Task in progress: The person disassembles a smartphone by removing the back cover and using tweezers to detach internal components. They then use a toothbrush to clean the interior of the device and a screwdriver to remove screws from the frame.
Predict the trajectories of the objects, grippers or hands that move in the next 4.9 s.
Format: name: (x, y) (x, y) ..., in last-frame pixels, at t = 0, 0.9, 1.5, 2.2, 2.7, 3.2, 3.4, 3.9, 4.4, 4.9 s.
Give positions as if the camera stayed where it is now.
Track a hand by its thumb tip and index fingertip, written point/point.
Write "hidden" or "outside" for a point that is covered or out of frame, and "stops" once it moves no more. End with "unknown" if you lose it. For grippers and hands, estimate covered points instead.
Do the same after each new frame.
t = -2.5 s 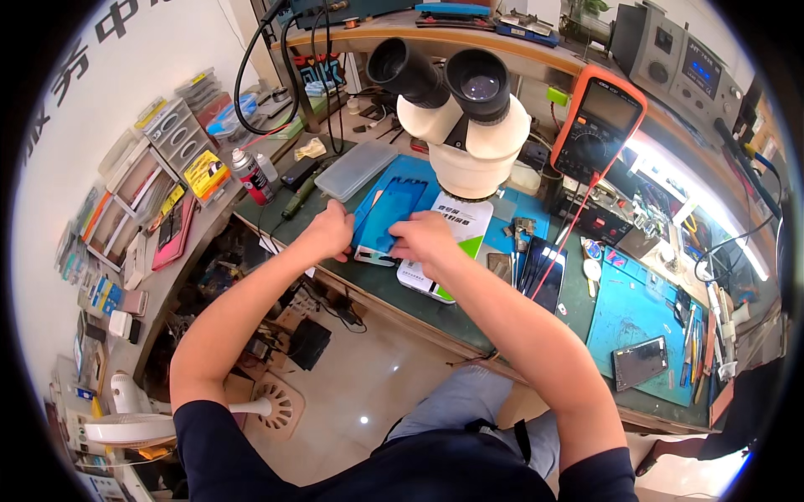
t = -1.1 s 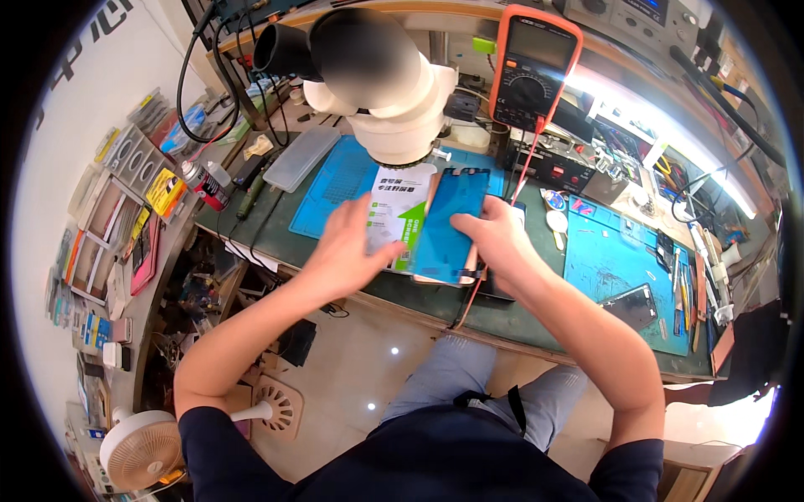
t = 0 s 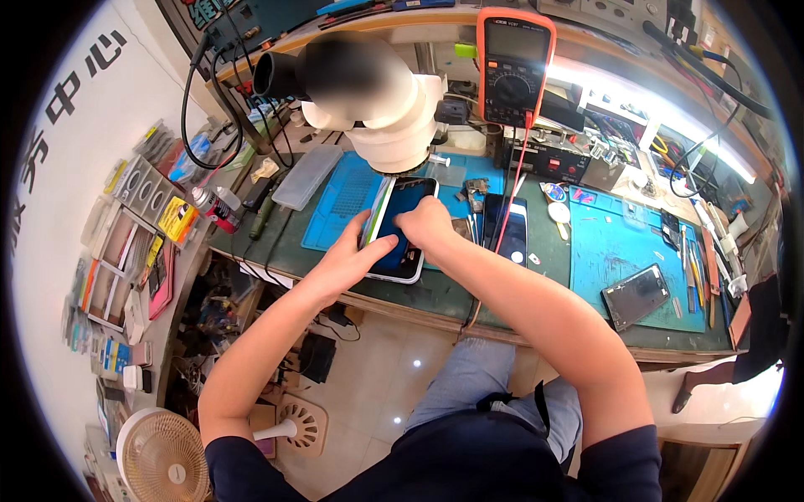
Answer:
blue-filmed phone screen: (404, 223) (418, 236) (432, 230) (374, 235) (376, 233) (381, 235) (377, 235) (368, 241) (368, 238) (367, 214)
white and green hinged tin box: (392, 228) (348, 229) stops
black foam sheet: (400, 255) (400, 255) (376, 233) (322, 187) (339, 200) (359, 214) (356, 208) (343, 209) (351, 209) (384, 236)
left hand: (393, 237)/(368, 214) (317, 249)/(294, 207) (354, 271)/(356, 262) (286, 243)/(280, 238) (303, 248)/(297, 241) (338, 265)/(339, 259) (338, 263)/(338, 253) (305, 244)/(303, 234) (316, 251)/(316, 242) (353, 287)/(359, 262)
right hand: (403, 219)/(408, 220) (425, 227)/(426, 226) (439, 222)/(437, 220) (381, 227)/(380, 231) (394, 225)/(395, 234) (396, 235)/(395, 240) (392, 250)/(393, 247) (388, 259)/(385, 246) (391, 259)/(398, 250) (405, 253)/(415, 243)

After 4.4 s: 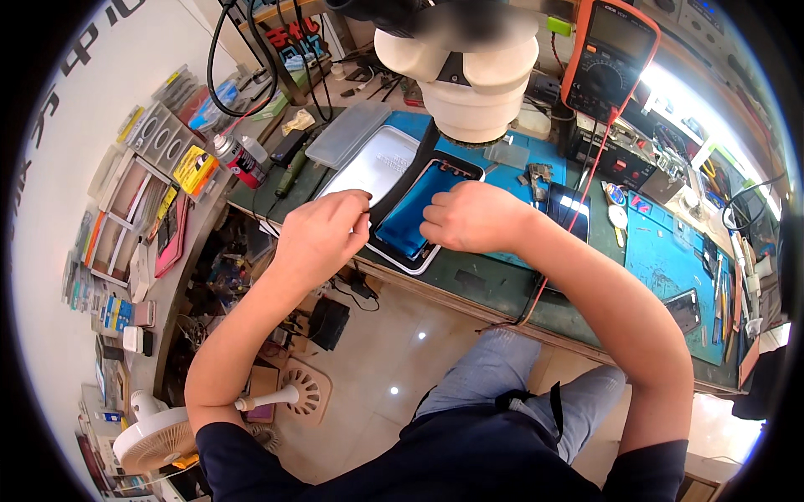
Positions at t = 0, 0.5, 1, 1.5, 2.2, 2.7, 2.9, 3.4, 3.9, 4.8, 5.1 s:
blue-filmed phone screen: (418, 210) (420, 184) hidden hidden hidden hidden hidden hidden hidden hidden hidden
white and green hinged tin box: (396, 198) (396, 198) (396, 198) (394, 195) (441, 193) (398, 157) (438, 171) stops
black foam sheet: (406, 176) (437, 210) (426, 204) (417, 206) hidden hidden hidden hidden hidden hidden hidden
black smartphone frame: (678, 312) (678, 312) (678, 312) (678, 312) (678, 312) (678, 312) (678, 312) (678, 317) (675, 316) (666, 320) (653, 320)
left hand: (358, 218)/(361, 208) (394, 262)/(405, 236) (409, 264)/(410, 224) (318, 203)/(303, 188) (431, 238)/(408, 180) (382, 180)/(370, 142) (396, 190)/(388, 165) (647, 355)/(667, 285) (647, 348)/(678, 286) (676, 308)/(685, 285) (677, 295)/(681, 290)
right hand: (440, 237)/(450, 228) (458, 232)/(470, 223) (459, 186)/(461, 167) (476, 207)/(452, 192) (542, 237)/(528, 209) (634, 389)/(643, 368) (693, 385)/(701, 373) (691, 344)/(698, 340) (683, 300)/(688, 302) (714, 356)/(714, 360) (706, 439)/(718, 425)

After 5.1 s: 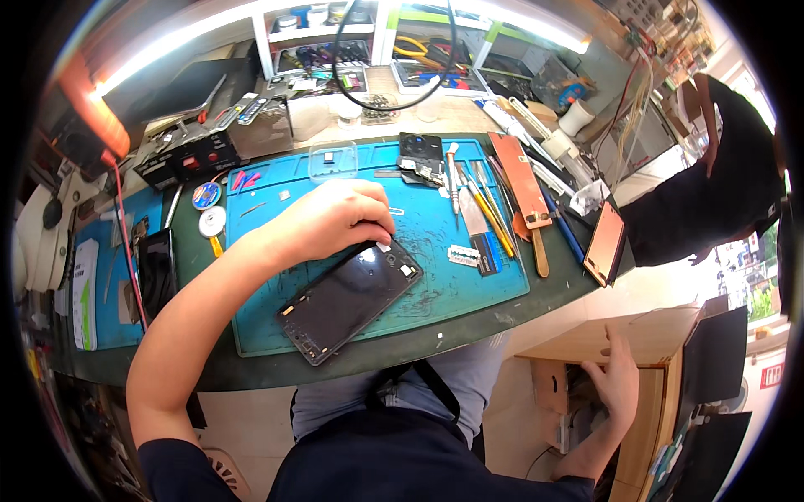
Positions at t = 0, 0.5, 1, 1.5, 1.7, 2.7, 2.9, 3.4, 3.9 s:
black smartphone frame: (349, 299) (348, 299) (360, 283) (360, 288) (361, 287) (362, 293) (363, 303) (353, 298) (351, 302)
metal tweezers with yellow band: hidden hidden hidden hidden hidden (500, 199) (500, 199) (504, 186) (508, 174)
left hand: (382, 243)/(386, 233) (383, 238)/(383, 226) (381, 356)/(353, 343) (358, 321)/(362, 266) (337, 308)/(353, 254) (350, 344)/(352, 264) (331, 338)/(365, 263) (337, 331)/(343, 305) (352, 354)/(366, 313)
right hand: (592, 354)/(600, 331) (380, 344)/(380, 299) (420, 276)/(421, 258) (399, 247)/(410, 243) (391, 235)/(402, 230) (585, 313)/(588, 294) (531, 266)/(533, 252) (486, 207)/(493, 210) (505, 192)/(513, 192)

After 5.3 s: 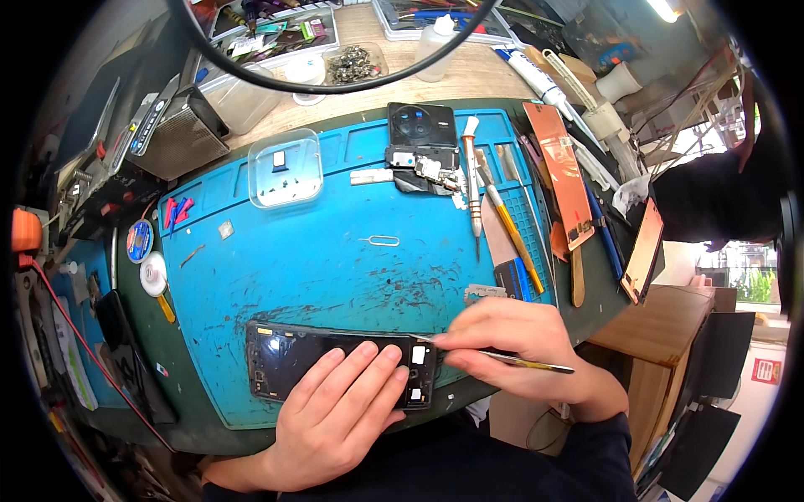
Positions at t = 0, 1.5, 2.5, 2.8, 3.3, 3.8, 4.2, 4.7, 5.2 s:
black smartphone frame: (342, 366) (349, 358) (349, 352) (350, 353) stops
metal tweezers with yellow band: (492, 354) (396, 335) (363, 338) (387, 328) (370, 334) (380, 344) (373, 349) (371, 341) (341, 321)
left hand: (397, 410)/(395, 372) (403, 407)/(409, 368) (398, 408)/(406, 378) (399, 407)/(408, 377) (401, 407)/(409, 378) (404, 407)/(408, 378) (402, 414)/(409, 376) (403, 413)/(411, 380) (401, 414)/(418, 373)
right hand: (453, 362)/(442, 340) (341, 342)/(326, 328) (301, 343)/(290, 327) (324, 332)/(312, 321) (320, 334)/(302, 322) (333, 345)/(314, 331) (323, 349)/(306, 332) (316, 341)/(300, 322) (294, 319)/(282, 308)

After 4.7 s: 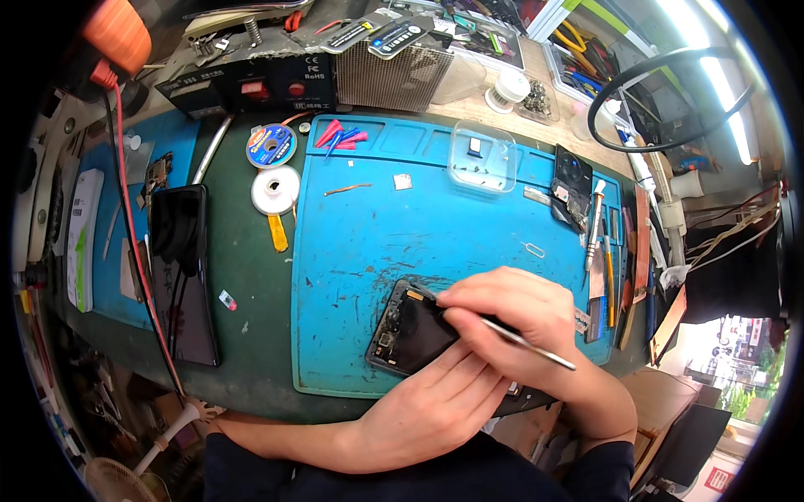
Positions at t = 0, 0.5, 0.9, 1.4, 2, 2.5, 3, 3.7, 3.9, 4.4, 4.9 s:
black smartphone frame: (443, 341) (447, 339) (449, 337) (449, 334) (453, 333) (462, 351) (463, 352) (472, 352) (472, 352) (470, 346) (469, 345)
metal tweezers with yellow band: (498, 329) (471, 305) (469, 313) (491, 278) (588, 301) (563, 353) (496, 319) (578, 366) (610, 355) (563, 362) (561, 368)
left hand: (478, 404)/(497, 375) (477, 404)/(508, 368) (476, 404)/(509, 368) (479, 393)/(508, 361) (478, 396)/(508, 360) (434, 292)/(436, 281) (401, 250)/(398, 253) (426, 392)/(440, 386) (305, 465)/(317, 458) (441, 408)/(456, 383) (444, 406)/(452, 386)
right hand: (446, 317)/(446, 294) (426, 290)/(430, 275) (435, 279)/(431, 274) (436, 256)/(446, 257) (535, 276)/(549, 271) (496, 321)/(513, 313) (456, 292)/(465, 277) (522, 369)/(539, 331) (573, 354)/(573, 322) (522, 368)/(529, 343) (522, 368)/(530, 348)

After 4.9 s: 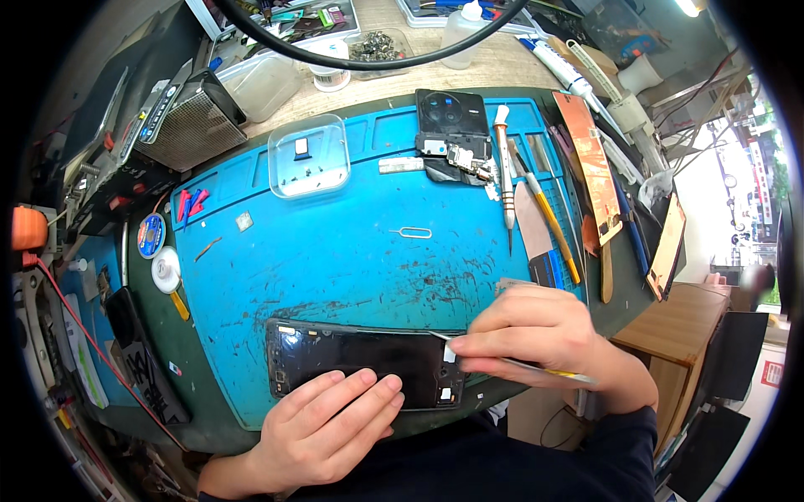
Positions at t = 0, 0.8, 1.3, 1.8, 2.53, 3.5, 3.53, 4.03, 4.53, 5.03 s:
metal tweezers with yellow band: (510, 360) (463, 356) (482, 354) (470, 352) (503, 366) (497, 374) (497, 375) (506, 354) stops
left hand: (387, 422)/(391, 399) (382, 418)/(396, 399) (382, 417)/(398, 400) (383, 418)/(396, 401) (381, 424)/(389, 404) (377, 420)/(388, 403) (377, 420)/(388, 403) (356, 403)/(375, 377) (367, 322)/(373, 308) (388, 333)/(400, 318)
right hand: (462, 368)/(456, 348) (415, 363)/(403, 339) (433, 360)/(422, 337) (421, 360)/(406, 331) (457, 357)/(448, 347) (448, 373)/(443, 349) (448, 373)/(444, 349) (452, 358)/(452, 333) (444, 359)/(444, 336) (444, 356)/(446, 335)

